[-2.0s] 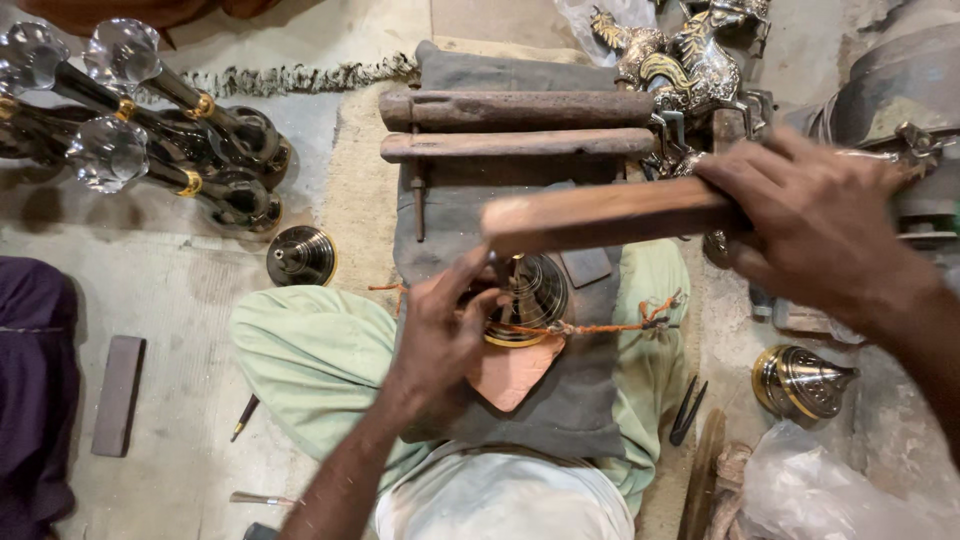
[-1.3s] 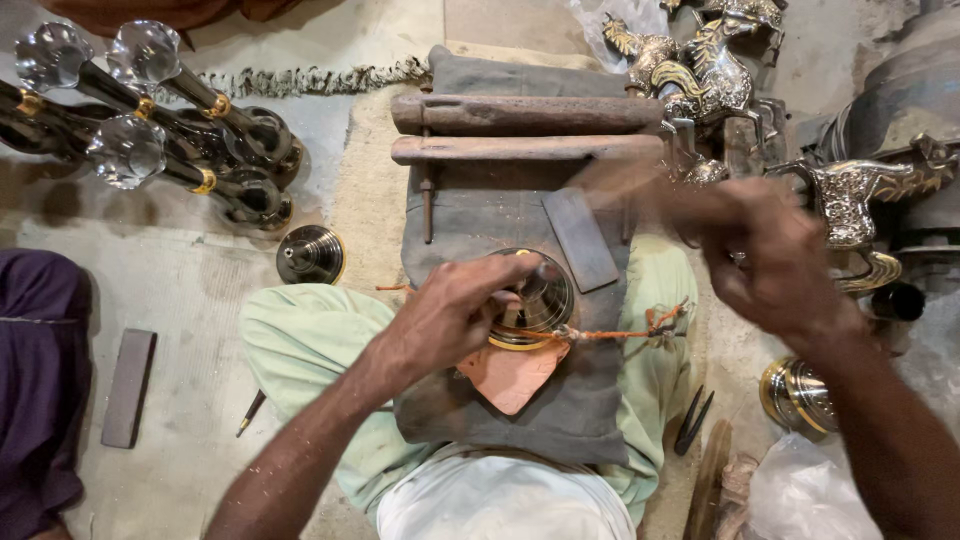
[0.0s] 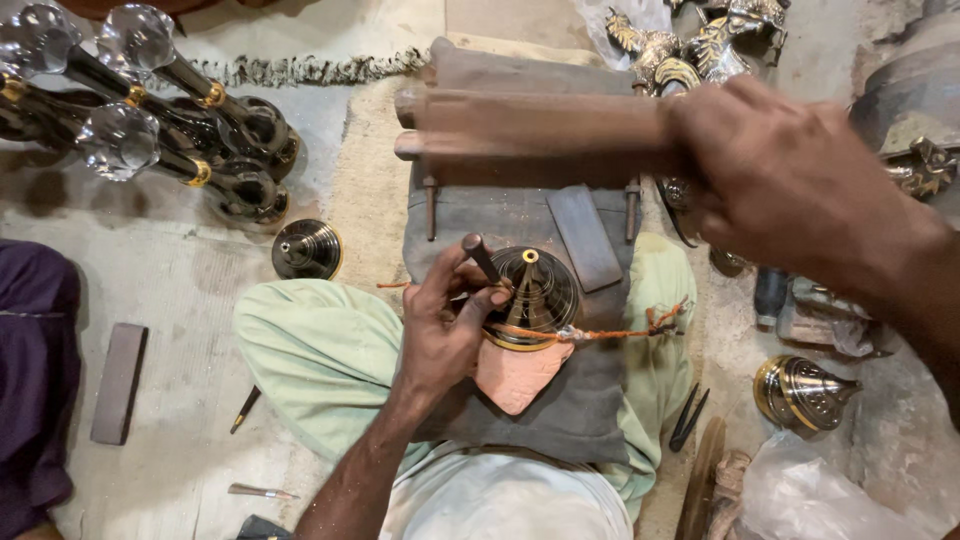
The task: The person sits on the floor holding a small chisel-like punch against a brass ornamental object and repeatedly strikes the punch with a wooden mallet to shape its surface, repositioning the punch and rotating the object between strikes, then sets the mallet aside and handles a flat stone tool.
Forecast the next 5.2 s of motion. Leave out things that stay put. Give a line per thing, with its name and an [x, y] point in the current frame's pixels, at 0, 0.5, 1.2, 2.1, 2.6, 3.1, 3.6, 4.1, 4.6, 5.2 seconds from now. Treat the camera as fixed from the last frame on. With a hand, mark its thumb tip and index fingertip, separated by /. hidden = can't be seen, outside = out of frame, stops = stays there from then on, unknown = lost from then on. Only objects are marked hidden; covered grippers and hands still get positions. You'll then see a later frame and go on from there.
wooden mallet stick: [622, 135] [698, 200] [704, 188] [672, 142] [714, 193] [688, 177] [619, 109] [630, 112] [702, 185] [679, 139]
small dark metal punch: [485, 261] [526, 283] [498, 263] [488, 253] [526, 269] [509, 253] [483, 237] [490, 231] [518, 247] [507, 235]
left hand: [490, 288]/[480, 237] [493, 300]/[536, 263] [492, 282]/[509, 244] [504, 280]/[485, 236] [505, 287]/[534, 246] [498, 277]/[512, 227] [500, 275]/[481, 216] [501, 267]/[493, 214] [505, 271]/[526, 229] [498, 265]/[511, 213]
right hand: [695, 175]/[680, 105] [738, 232]/[743, 172] [731, 212]/[713, 157] [698, 178]/[657, 114] [746, 212]/[754, 157] [731, 201]/[710, 138] [707, 158]/[656, 105] [711, 157]/[683, 106] [743, 217]/[727, 148] [718, 200]/[699, 139]

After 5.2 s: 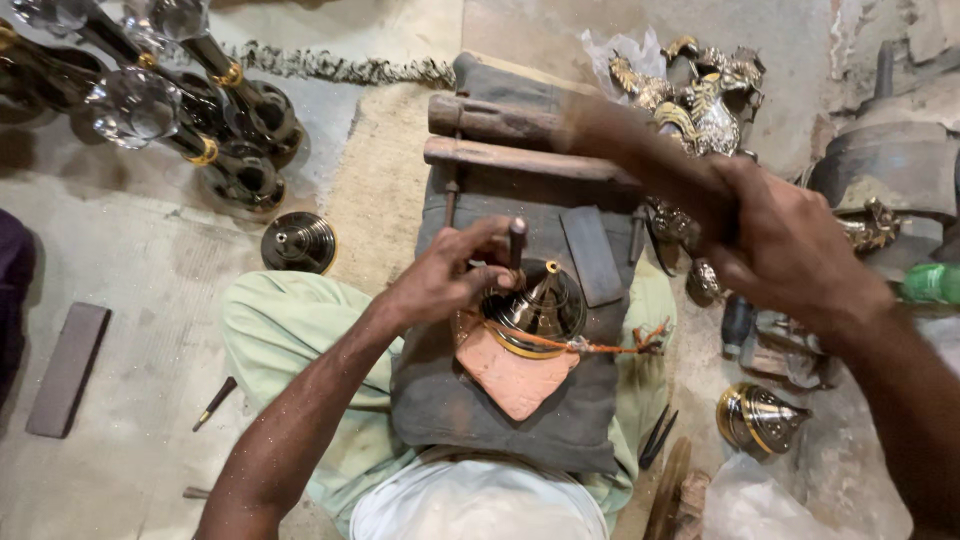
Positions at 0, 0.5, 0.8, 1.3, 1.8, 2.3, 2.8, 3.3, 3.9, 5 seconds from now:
wooden mallet stick: [682, 177] [659, 168] [667, 157] [622, 282] [633, 290] [648, 272] [612, 225] [634, 232] [661, 261] [648, 172]
small dark metal punch: [516, 249] [493, 236] [493, 230] [515, 205] [532, 196] [495, 249] [511, 280] [539, 278] hidden [507, 281]
left hand: [504, 277]/[522, 228] [503, 273]/[491, 216] [504, 266]/[489, 210] [530, 252]/[532, 227] [549, 246]/[515, 219] [508, 281]/[508, 251] [525, 300]/[510, 267] [523, 292]/[559, 253] [508, 303]/[550, 275] [517, 305]/[506, 262]
right hand: [712, 236]/[702, 179] [702, 182]/[669, 159] [698, 178]/[660, 156] [622, 345]/[627, 275] [594, 345]/[607, 304] [632, 332]/[655, 273] [652, 267]/[640, 196] [676, 272]/[671, 207] [682, 264]/[685, 224] [692, 227]/[692, 178]

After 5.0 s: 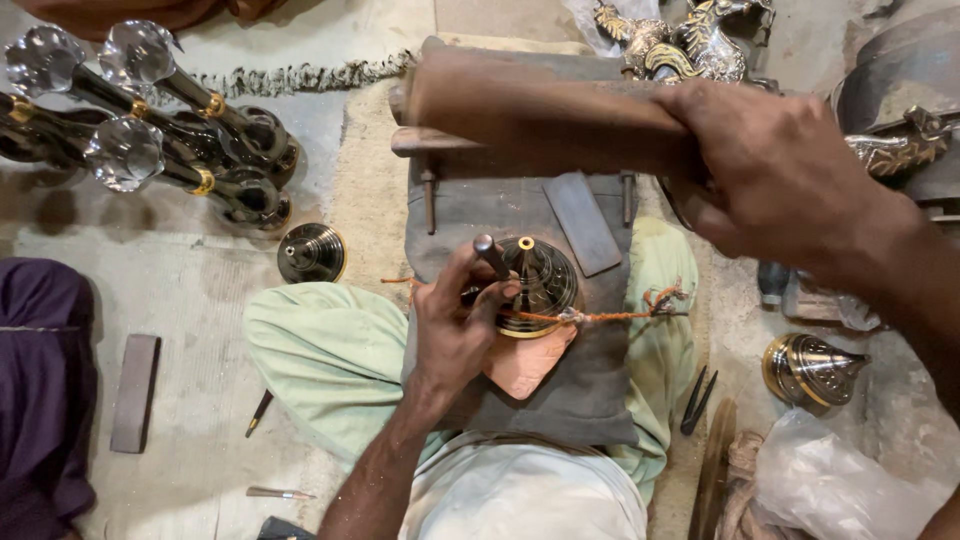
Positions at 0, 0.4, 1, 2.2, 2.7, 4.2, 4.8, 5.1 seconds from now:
wooden mallet stick: [615, 127] [686, 195] [636, 132] [730, 166] [646, 128] [703, 166] [677, 140] [613, 114]
small dark metal punch: [494, 261] [527, 269] [501, 252] [529, 266] [500, 247] [522, 260] [495, 235] [475, 229]
left hand: [508, 284]/[489, 243] [495, 292]/[542, 246] [496, 276]/[503, 231] [501, 286]/[541, 244] [497, 272]/[504, 229] [499, 275]/[528, 235] [501, 265]/[494, 223] [495, 263]/[478, 216]
right hand: [671, 177]/[662, 125] [718, 209]/[717, 158] [697, 190]/[675, 134] [718, 199]/[746, 162] [708, 195]/[686, 141] [722, 204]/[738, 142] [701, 170]/[662, 111] [668, 128]/[625, 94]

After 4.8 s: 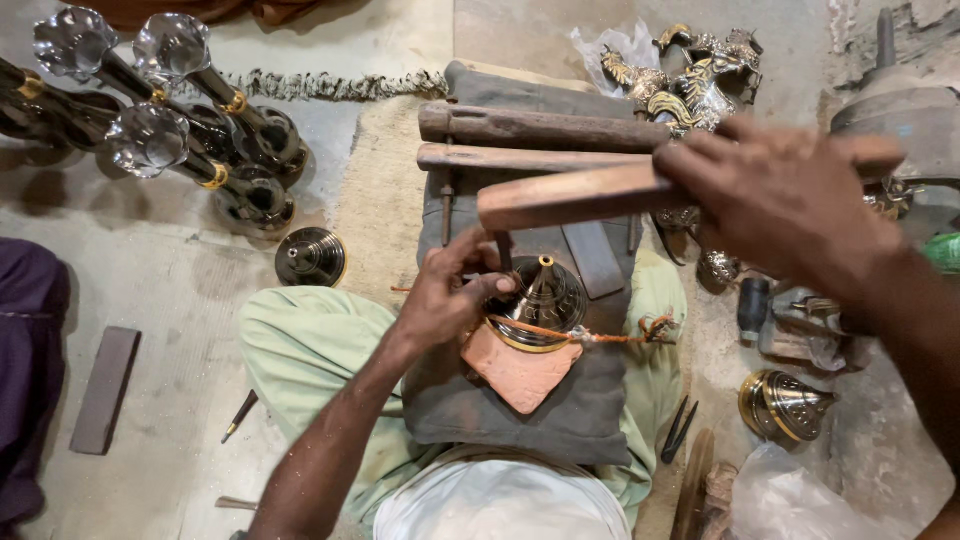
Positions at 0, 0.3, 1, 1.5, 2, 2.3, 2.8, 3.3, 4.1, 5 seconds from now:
wooden mallet stick: [682, 183] [627, 154] [617, 125] [759, 149] [653, 155] [674, 140] [627, 160] [611, 297] [635, 244] [590, 229]
small dark metal punch: [506, 255] [486, 248] [502, 243] [532, 270] [511, 245] [496, 233] [458, 220] [515, 195] [504, 262] [514, 280]
left hand: [509, 284]/[506, 243] [502, 282]/[489, 235] [512, 276]/[509, 235] [510, 287]/[543, 251] [509, 274]/[517, 223] [506, 271]/[501, 222] [478, 249]/[464, 214] [547, 234]/[521, 213] [522, 294]/[515, 257] [520, 294]/[518, 271]
right hand: [702, 212]/[671, 156] [677, 172]/[639, 138] [688, 185]/[661, 162] [707, 223]/[736, 171] [704, 223]/[695, 179] [694, 164]/[666, 144] [663, 177]/[625, 141] [596, 348]/[598, 288] [627, 308]/[654, 243] [652, 250]/[621, 191]

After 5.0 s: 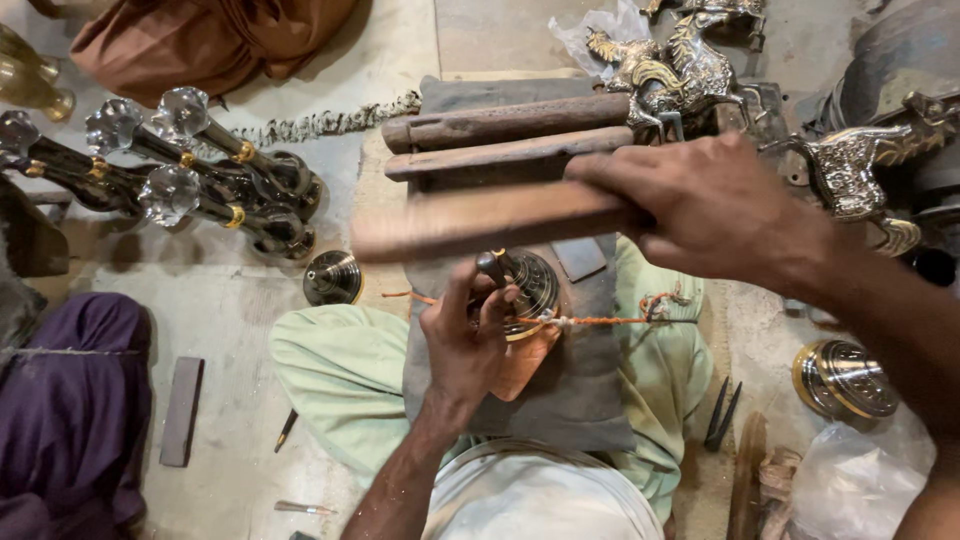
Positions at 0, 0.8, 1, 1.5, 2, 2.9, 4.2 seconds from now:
wooden mallet stick: [555, 210] [619, 209] [611, 219] [563, 174] [614, 175] [657, 170] [600, 162]
small dark metal punch: [492, 272] [533, 259] [530, 264] [482, 275] [486, 275] [524, 273] [483, 272]
left hand: [501, 285]/[493, 263] [496, 286]/[542, 230] [490, 288]/[532, 237] [503, 294]/[476, 254] [495, 295]/[476, 255] [476, 301]/[525, 254] [483, 296]/[474, 253]
right hand: [623, 221]/[578, 167] [636, 242]/[649, 189] [651, 230]/[644, 191] [624, 201]/[600, 138] [639, 171]/[620, 149] [641, 229]/[660, 193] [650, 187]/[646, 145]

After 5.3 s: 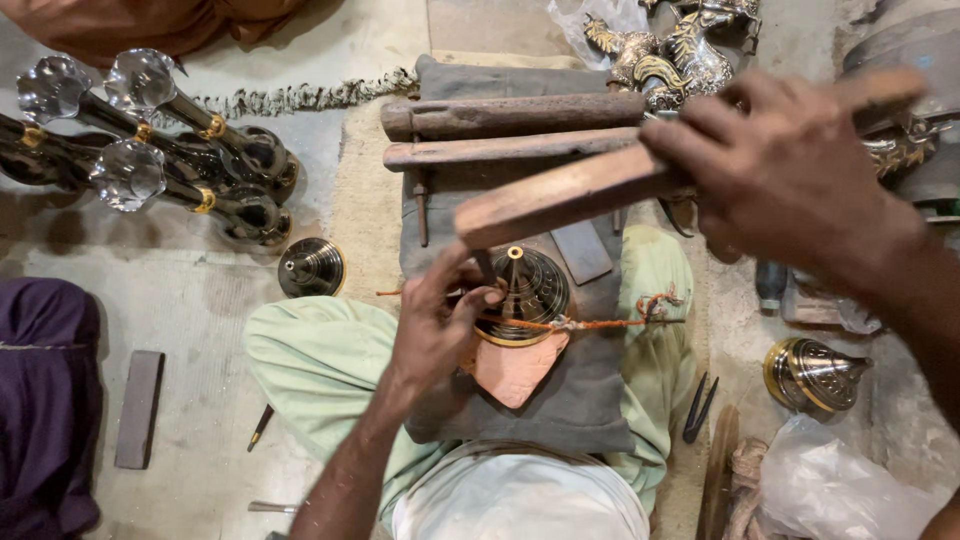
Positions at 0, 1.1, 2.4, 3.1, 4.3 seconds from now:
wooden mallet stick: [682, 158] [675, 138] [628, 137] [618, 136] [695, 170]
small dark metal punch: [486, 270] [477, 265] [477, 254] [463, 251] [510, 267]
left hand: [481, 285]/[486, 248] [480, 285]/[474, 244] [485, 286]/[477, 239] [482, 276]/[463, 240] [493, 285]/[519, 246]
right hand: [687, 180]/[658, 130] [697, 171]/[667, 103] [690, 169]/[656, 101] [666, 165]/[619, 100] [690, 195]/[719, 149]

